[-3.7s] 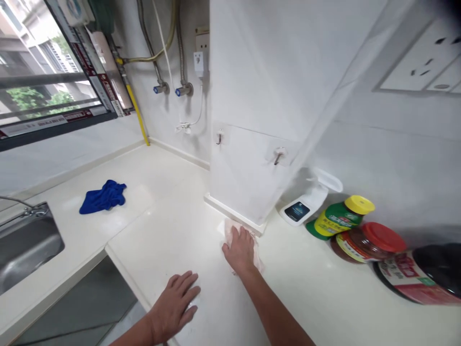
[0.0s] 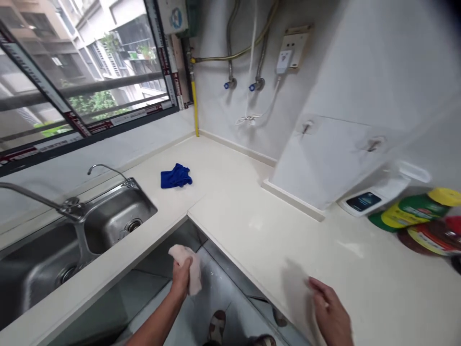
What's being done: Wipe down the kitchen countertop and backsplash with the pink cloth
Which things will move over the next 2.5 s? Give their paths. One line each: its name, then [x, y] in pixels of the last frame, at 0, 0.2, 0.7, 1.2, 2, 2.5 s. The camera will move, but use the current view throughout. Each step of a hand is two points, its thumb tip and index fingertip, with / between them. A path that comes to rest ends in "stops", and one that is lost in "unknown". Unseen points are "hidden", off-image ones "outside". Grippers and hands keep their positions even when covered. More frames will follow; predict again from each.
pink cloth: [187, 263] [190, 235] [206, 232] [277, 308] [235, 265] [196, 197]
left hand: [192, 254]/[187, 254] [189, 231]/[183, 231] [211, 236]/[208, 234] [286, 338]/[277, 304] [227, 264]/[229, 260] [204, 211]/[205, 206]

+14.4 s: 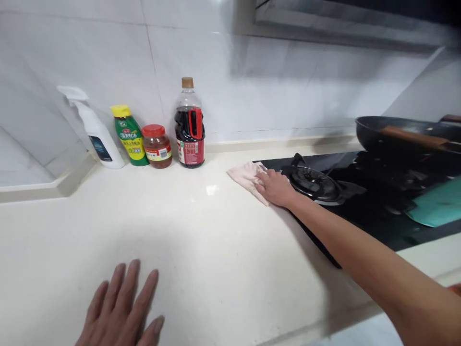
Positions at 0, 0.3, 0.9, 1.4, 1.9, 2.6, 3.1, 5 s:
pink cloth: [249, 180] [273, 213] [345, 232] [270, 230] outside [326, 285] [246, 260] [284, 312]
left hand: [151, 325]/[153, 277] [154, 314]/[159, 274] outside/[80, 334] outside outside outside outside unknown
right hand: [256, 183]/[257, 176] [286, 223]/[283, 211] [354, 241]/[352, 230] [253, 232]/[253, 213] outside [339, 292]/[324, 260] [232, 265]/[232, 239] [293, 329]/[283, 295]

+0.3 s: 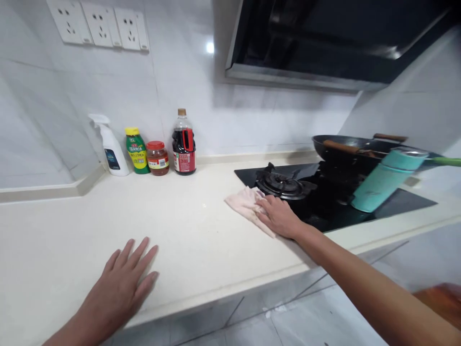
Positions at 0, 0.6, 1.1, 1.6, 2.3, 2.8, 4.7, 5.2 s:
pink cloth: [249, 206] [304, 218] [245, 216] [19, 342] [286, 255] [223, 234] [251, 270] [342, 234]
left hand: [151, 276]/[156, 249] [82, 306]/[96, 283] [6, 292]/[21, 282] outside/[5, 284] outside/[13, 288] [1, 293]/[17, 286] unknown
right hand: [258, 212]/[257, 204] [308, 223]/[310, 218] [230, 217]/[232, 205] outside/[0, 336] [292, 256]/[285, 237] [212, 236]/[214, 221] [260, 287]/[248, 255] [336, 240]/[337, 229]

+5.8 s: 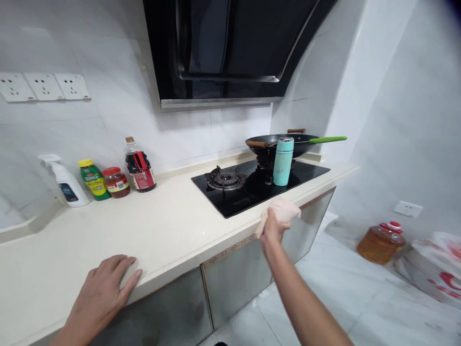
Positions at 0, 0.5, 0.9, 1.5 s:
pink cloth: [279, 212] [211, 288] [219, 262] [275, 232]
right hand: [271, 209]/[289, 220] [210, 292]/[223, 272] [217, 263]/[226, 249] [252, 228]/[261, 221]

